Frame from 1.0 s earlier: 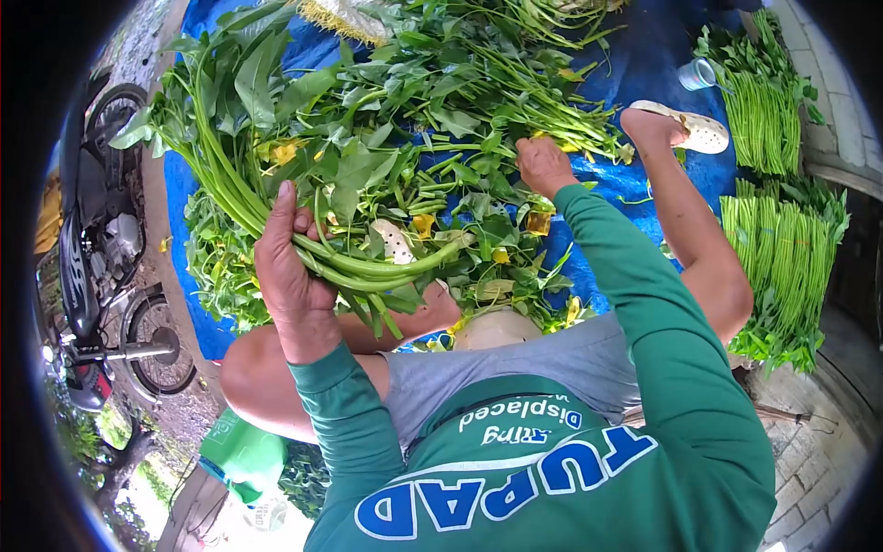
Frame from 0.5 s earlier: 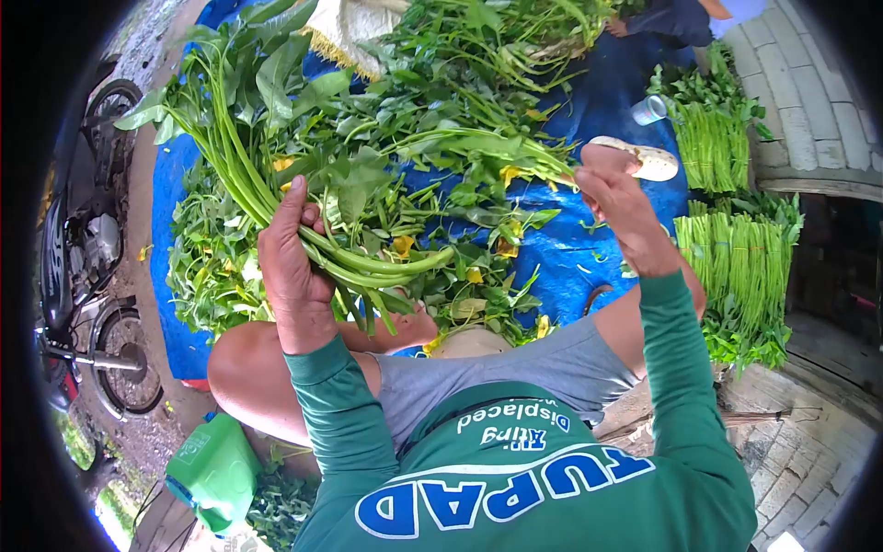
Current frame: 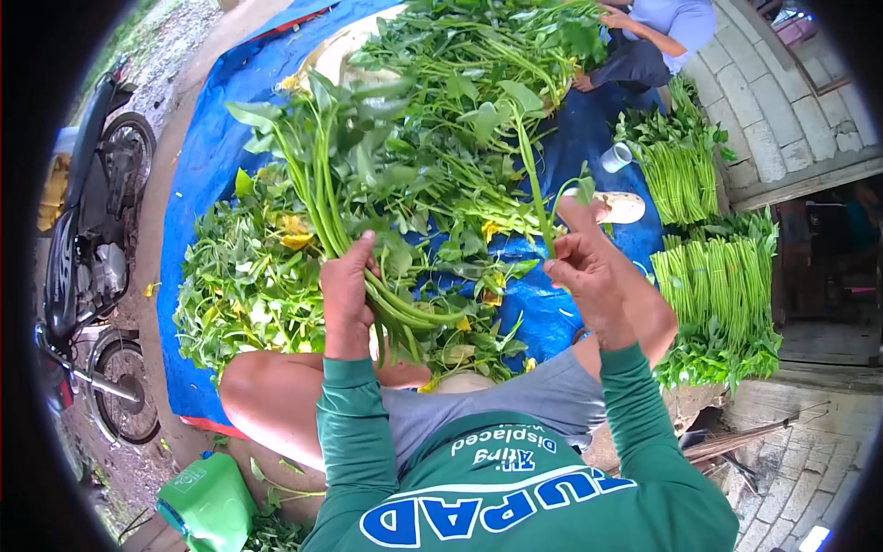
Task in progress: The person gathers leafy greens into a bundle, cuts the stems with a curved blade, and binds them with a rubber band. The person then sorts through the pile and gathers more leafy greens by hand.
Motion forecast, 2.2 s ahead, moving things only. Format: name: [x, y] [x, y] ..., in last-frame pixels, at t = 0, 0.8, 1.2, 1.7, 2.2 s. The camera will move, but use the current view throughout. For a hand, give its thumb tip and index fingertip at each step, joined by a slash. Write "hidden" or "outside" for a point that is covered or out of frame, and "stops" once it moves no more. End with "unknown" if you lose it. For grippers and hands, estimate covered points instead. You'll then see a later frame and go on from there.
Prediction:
bunch of leafy green stalks: [328, 221] [395, 206] [392, 217] [406, 197] [407, 215]
single leafy green stalk: [533, 177] [439, 191] [461, 178] [481, 153] hidden
left hand: [370, 231]/[369, 251] [436, 239]/[436, 241] [429, 242]/[424, 253] [437, 228]/[432, 244] [440, 240]/[434, 255]
right hand: [547, 265]/[552, 251] [451, 238]/[451, 234] [451, 251]/[454, 239] [490, 198]/[491, 184] [473, 180]/[468, 172]

